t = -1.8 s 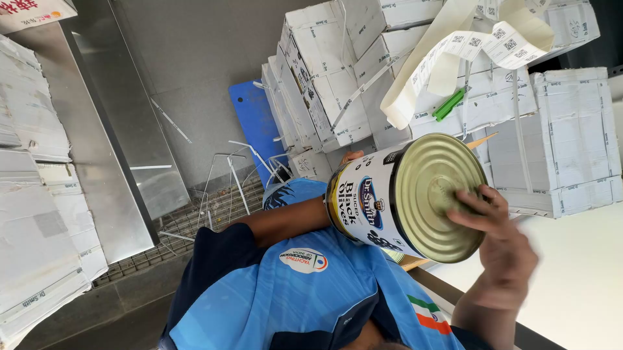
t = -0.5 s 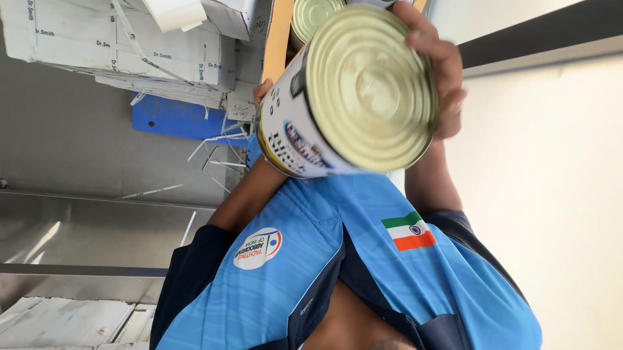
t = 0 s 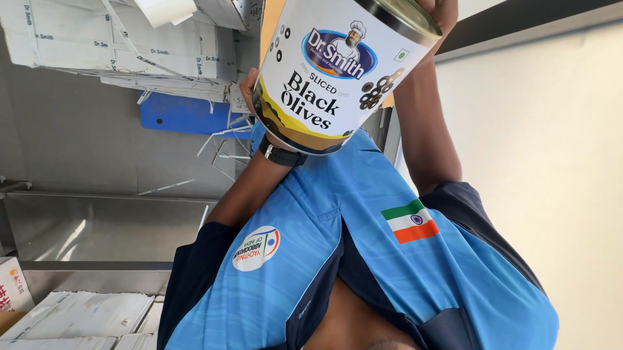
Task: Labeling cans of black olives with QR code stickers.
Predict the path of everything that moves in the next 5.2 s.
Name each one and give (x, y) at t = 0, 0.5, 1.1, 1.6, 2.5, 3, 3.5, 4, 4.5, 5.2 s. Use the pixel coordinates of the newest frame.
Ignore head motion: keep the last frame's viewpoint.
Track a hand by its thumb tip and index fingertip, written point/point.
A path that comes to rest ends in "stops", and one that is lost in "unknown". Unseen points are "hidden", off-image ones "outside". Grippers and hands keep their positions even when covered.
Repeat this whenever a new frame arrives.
large can of sliced black olives: (336, 70) (354, 51) (345, 63) (340, 67) (330, 73) (347, 62) (359, 101) (386, 123) (399, 81) (411, 39)
left hand: (254, 73)/(313, 50) (249, 69)/(289, 46) (243, 77)/(283, 54) (277, 102)/(307, 89) (273, 89)/(313, 73) (270, 64)/(330, 46) (300, 81)/(344, 74) (354, 83)/(389, 93) (321, 127)/(338, 131) (288, 163)/(291, 161)

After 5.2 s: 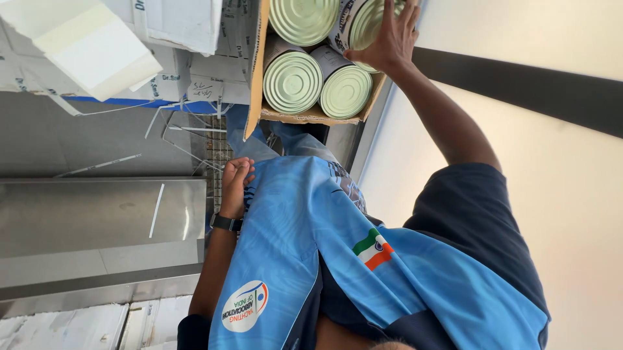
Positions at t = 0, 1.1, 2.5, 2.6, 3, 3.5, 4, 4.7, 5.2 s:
large can of sliced black olives: (364, 27) (323, 124) stops
left hand: (245, 163)/(248, 160) (227, 142)/(221, 138) (209, 196)/(204, 198) (206, 198)/(201, 201) (199, 200)/(197, 204) (200, 192)/(197, 195) stops
right hand: (352, 56)/outside outside/(432, 18) outside outside outside outside outside outside outside

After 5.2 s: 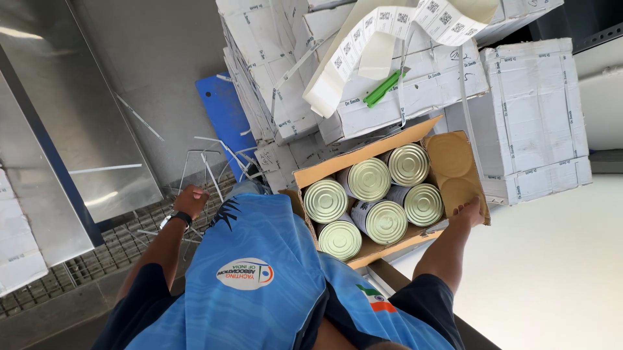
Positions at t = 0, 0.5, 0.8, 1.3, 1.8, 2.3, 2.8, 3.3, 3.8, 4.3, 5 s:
cardboard box flap: (457, 178) (461, 178) (456, 178) (447, 183) (442, 185) (428, 188) (418, 175) stops
strip of QR code stickers: (385, 21) (385, 21) (385, 21) (385, 21) (385, 21) (385, 21) (385, 21) (385, 21) (385, 21) (385, 21) (334, 62)
left hand: (209, 193)/(200, 192) (208, 196)/(200, 195) (207, 197)/(199, 195) (211, 198)/(202, 195) (211, 197)/(203, 195) (223, 197)/(215, 194) (223, 194)/(216, 190) (220, 194)/(212, 191) (218, 195)/(211, 193) (245, 163)/(242, 161) (331, 75)/(333, 62)
right hand: (478, 197)/(473, 203) (471, 203)/(470, 221) (459, 207)/(462, 219) (440, 207)/(458, 222) (433, 209)/(453, 223) (406, 206)/(431, 211) (395, 209)/(396, 186) (412, 212)/(398, 174) (407, 210)/(399, 179) (383, 183)/(390, 171) (329, 123)/(339, 113)

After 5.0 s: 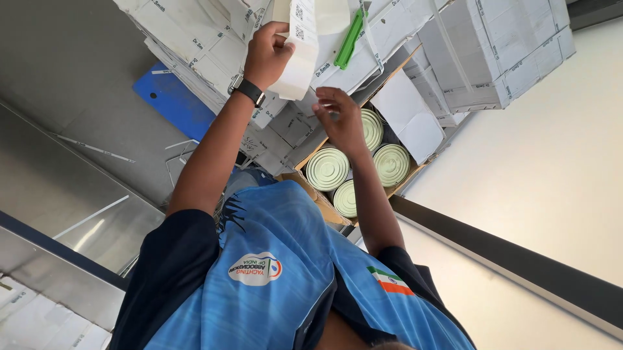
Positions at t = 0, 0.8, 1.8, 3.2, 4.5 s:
strip of QR code stickers: (300, 41) (278, 22) (382, 87) hidden hidden
white QR code sticker: hidden (308, 63) (377, 146) (312, 157) (322, 146)
left hand: (292, 45)/(289, 28) (308, 65)/(309, 58) (291, 57)/(259, 32) (302, 156)/(301, 155) (319, 168)/(314, 157)
right hand: (314, 106)/(320, 90) (316, 64)/(316, 60) (391, 149)/(380, 143) (324, 163)/(321, 165) (332, 142)/(336, 143)

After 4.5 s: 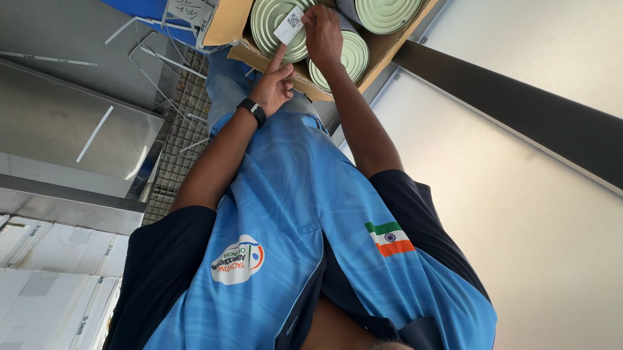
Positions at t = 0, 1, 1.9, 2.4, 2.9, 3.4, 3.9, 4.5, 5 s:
white QR code sticker: (289, 25) (288, 33) (271, 22) (268, 21) (253, 14) (248, 8) (240, 12) stops
left hand: (289, 65)/(284, 45) (285, 78)/(283, 60) (243, 68)/(246, 67) (239, 66)/(242, 67) (229, 61)/(230, 63) (229, 60)/(229, 60) (225, 58)/(226, 60) (224, 58)/(225, 61) (221, 60)/(222, 63)
right hand: (303, 16)/(310, 16) (301, 20)/(309, 19) (301, 29)/outside (292, 46)/(291, 11) (283, 27)/outside (271, 52)/(258, 12) (286, 14)/outside (292, 26)/(278, 2) (283, 24)/outside

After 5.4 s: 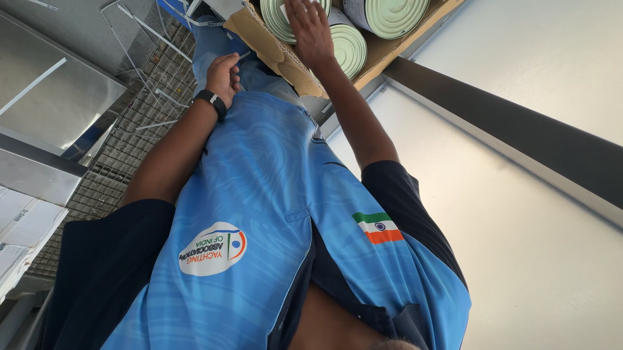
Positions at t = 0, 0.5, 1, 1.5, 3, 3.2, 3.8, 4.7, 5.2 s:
white QR code sticker: (287, 11) (308, 61) stops
white QR code sticker: hidden hidden hidden hidden outside outside outside outside (368, 12)
left hand: (236, 55)/(235, 57) (231, 54)/(232, 57) (225, 64)/(226, 70) (190, 83)/(184, 88) outside outside outside outside outside/(332, 5)
right hand: (304, 29)/outside (310, 44)/(309, 15) (312, 53)/(317, 30) (290, 65)/(302, 36) outside outside outside outside (401, 7)/outside

